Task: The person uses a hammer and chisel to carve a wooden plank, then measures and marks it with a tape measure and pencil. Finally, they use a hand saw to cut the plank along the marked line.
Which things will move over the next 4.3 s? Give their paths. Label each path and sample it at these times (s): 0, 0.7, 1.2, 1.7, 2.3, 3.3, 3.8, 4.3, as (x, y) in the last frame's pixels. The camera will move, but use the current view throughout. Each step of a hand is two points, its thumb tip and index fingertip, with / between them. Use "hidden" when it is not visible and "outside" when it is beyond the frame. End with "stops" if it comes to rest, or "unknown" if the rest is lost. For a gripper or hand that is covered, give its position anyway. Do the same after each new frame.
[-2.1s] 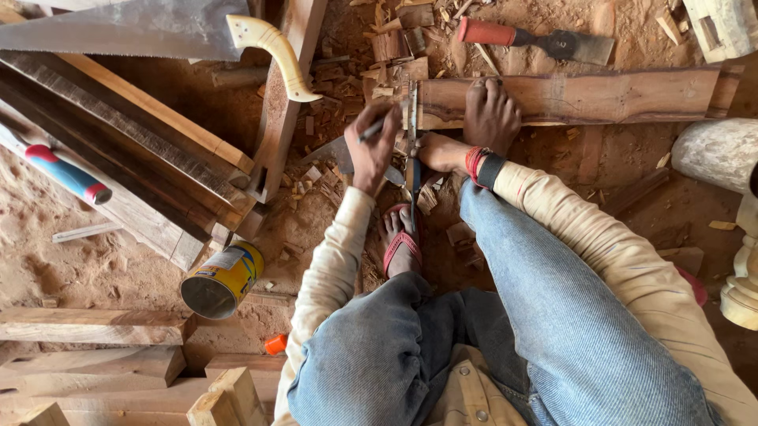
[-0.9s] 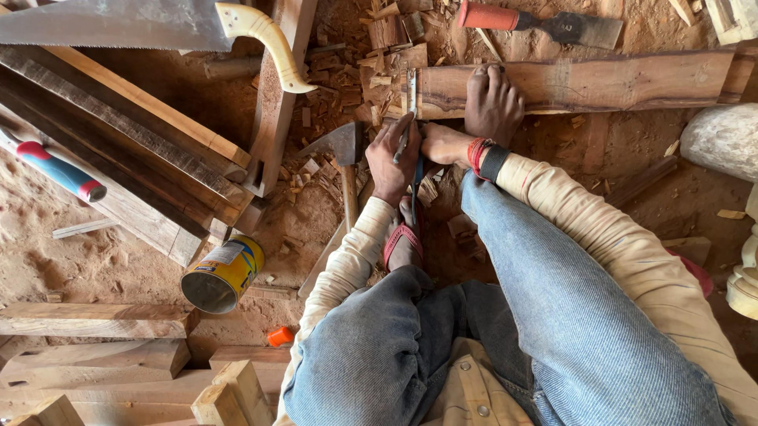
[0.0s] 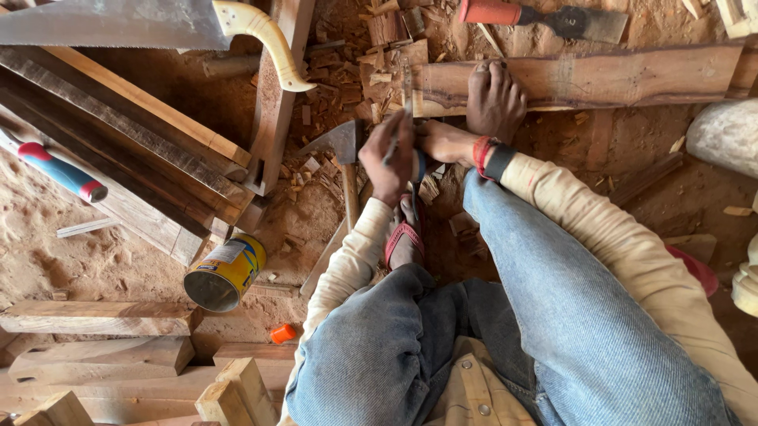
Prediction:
reddish-brown wooden plank: (573, 82) (573, 82) (573, 82) (573, 82) (573, 82) (597, 33) outside outside
blue and white tape measure: (418, 163) (471, 117) (469, 119) (467, 121) (429, 134) (362, 159) (407, 151) (403, 142)
grey-blue pencil: (392, 147) (403, 143) (403, 141) (406, 143) (403, 157) (322, 142) (380, 125) (368, 131)
left hand: (404, 119)/(401, 110) (412, 129)/(407, 116) (410, 127)/(406, 117) (411, 130)/(407, 119) (423, 123)/(425, 114) (331, 125)/(344, 117) (410, 109)/(411, 120) (381, 123)/(397, 106)
right hand: (419, 142)/(411, 145) (476, 103)/(479, 87) (473, 105)/(475, 92) (474, 112)/(479, 94) (434, 128)/(450, 88) (608, 66)/outside (481, 49)/(460, 14) (390, 49)/outside

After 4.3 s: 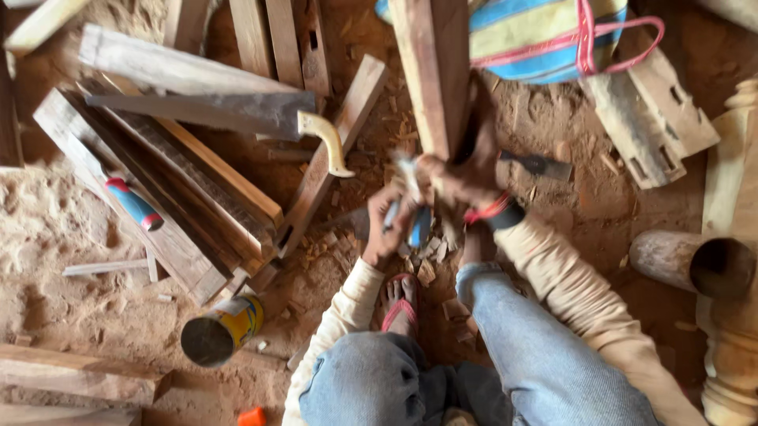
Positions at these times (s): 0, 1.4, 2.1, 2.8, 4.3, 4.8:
reddish-brown wooden plank: (436, 89) (497, 211) stops
blue and white tape measure: (418, 225) (431, 187) (441, 165) (431, 170) (429, 175) (426, 176)
grey-blue pencil: (392, 213) (394, 203) (356, 216) (390, 221) (401, 218) (398, 220)
left hand: (404, 207)/(415, 200) (409, 180)/(411, 180) (372, 209)/(375, 204) (403, 204)/(407, 199) (411, 211)/(409, 202) (409, 207)/(406, 198)
right hand: (426, 154)/(482, 64) (440, 199)/(439, 164) (445, 169)/(450, 171) (430, 170)/(440, 174) stops

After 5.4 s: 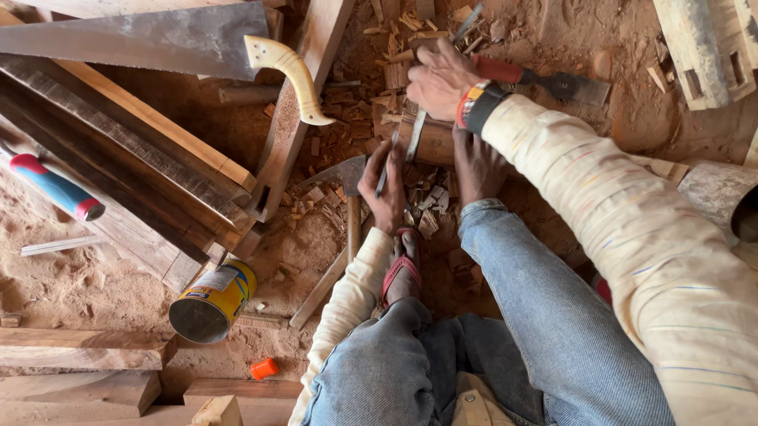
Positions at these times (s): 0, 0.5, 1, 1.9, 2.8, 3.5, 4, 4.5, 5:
reddish-brown wooden plank: (512, 151) (512, 151) (509, 155) outside (498, 28) (423, 120) (431, 12) outside outside
blue and white tape measure: (426, 104) (450, 69) (478, 27) (478, 27) (478, 27) (478, 27) (478, 27) (478, 27) hidden
grey-blue pencil: (386, 168) (398, 180) (409, 192) hidden hidden hidden hidden hidden hidden
hand saw with cream handle: (168, 41) (168, 41) (168, 41) outside outside (251, 220) (375, 129) (368, 56) (369, 18)
left hand: (391, 154)/(389, 139) (406, 197)/(400, 199) (313, 201)/(301, 189) (166, 128)/outside outside (345, 390)/(289, 387) (405, 328)/(362, 331) (396, 270)/(344, 235) (401, 237)/(344, 190)
right hand: (425, 99)/(434, 101) (451, 84)/(450, 53) (439, 109)/(429, 58) outside outside outside outside outside outside

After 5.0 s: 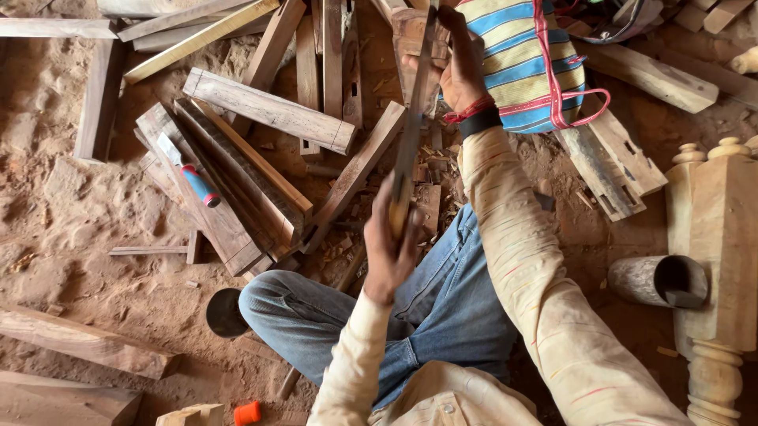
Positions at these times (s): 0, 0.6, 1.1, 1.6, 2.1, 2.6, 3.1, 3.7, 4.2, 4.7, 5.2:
reddish-brown wooden plank: (417, 59) (432, 62) (438, 61) (427, 70) (422, 62) (429, 61) (413, 49) (403, 50) (411, 42) (422, 43) (408, 44)
hand saw with cream handle: (415, 112) (423, 49) (417, 60) (393, 86) (392, 138) (416, 79) (397, 139) (381, 155) (399, 89) outside (398, 80)
left hand: (416, 208)/(392, 172) (425, 136)/(402, 105) (419, 160)/(397, 130) (396, 191)/(366, 161) (402, 246)/(370, 221) (420, 176)/(397, 140) (409, 257)/(385, 227) (395, 268)/(369, 241) (410, 182)/(386, 140) (429, 89)/(405, 44) (409, 166)/(384, 127)
right hand: (447, 18)/(434, 12) (450, 13)/(437, 11) (452, 7)/(439, 8) outside/(427, 2) outside outside outside outside/(404, 4) outside outside outside

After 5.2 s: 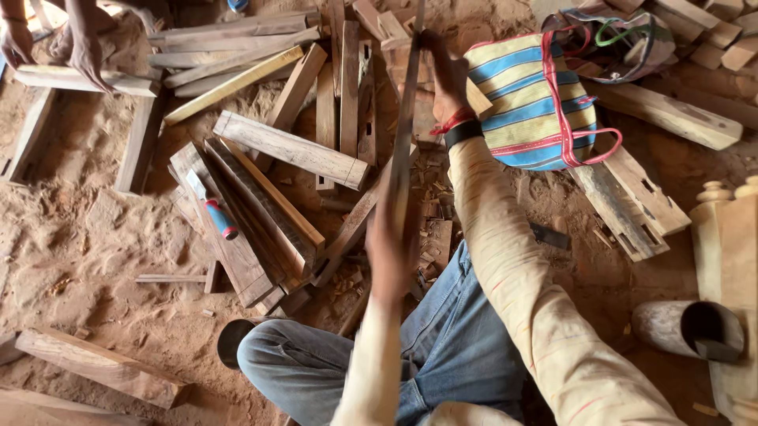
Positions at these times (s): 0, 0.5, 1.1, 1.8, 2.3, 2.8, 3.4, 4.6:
reddish-brown wooden plank: (417, 90) (417, 86) (416, 86) (418, 87) (417, 84) (420, 78) (421, 74) (421, 89)
hand saw with cream handle: (405, 124) (397, 194) (398, 198) (401, 176) (405, 198) (404, 138) (410, 114) (409, 59)
left hand: (415, 205)/(390, 169) (401, 299)/(378, 267) (403, 310)/(382, 281) (411, 263)/(389, 231) (417, 306)/(392, 272) (414, 227)/(390, 193) (419, 187)/(399, 150) (423, 129)/(395, 92)
right hand: (426, 38)/(421, 43) (433, 22)/(420, 30) (429, 23)/(416, 36) (432, 16)/(424, 26) (434, 10)/(422, 23) (431, 6)/(416, 16) (431, 10)/(419, 25) (427, 15)/(417, 23)

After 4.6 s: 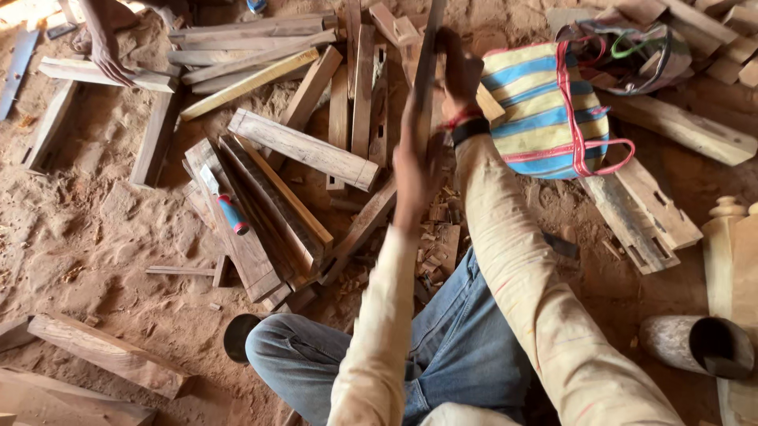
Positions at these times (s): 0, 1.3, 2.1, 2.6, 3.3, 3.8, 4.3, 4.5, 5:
reddish-brown wooden plank: (436, 95) (433, 96) (410, 90) (423, 94) (430, 94) (433, 95) (426, 94) (437, 80) (435, 86)
hand saw with cream handle: (426, 65) (425, 83) (411, 173) (418, 181) (418, 197) (426, 207) (432, 54) (431, 141) (437, 43)
left hand: (437, 134)/(411, 97) (434, 156)/(407, 118) (418, 269)/(397, 234) (430, 289)/(407, 250) (431, 290)/(408, 246) (432, 302)/(410, 254) (437, 144)/(415, 101) (437, 231)/(417, 188) (441, 116)/(421, 76)
right hand: (445, 22)/(435, 29) (445, 27)/(436, 33) (442, 28)/(427, 41) (447, 42)/(443, 50) (448, 44)/(436, 51) (454, 43)/(429, 49) (445, 38)/(426, 42) (458, 7)/(447, 17) (451, 14)/(435, 44)

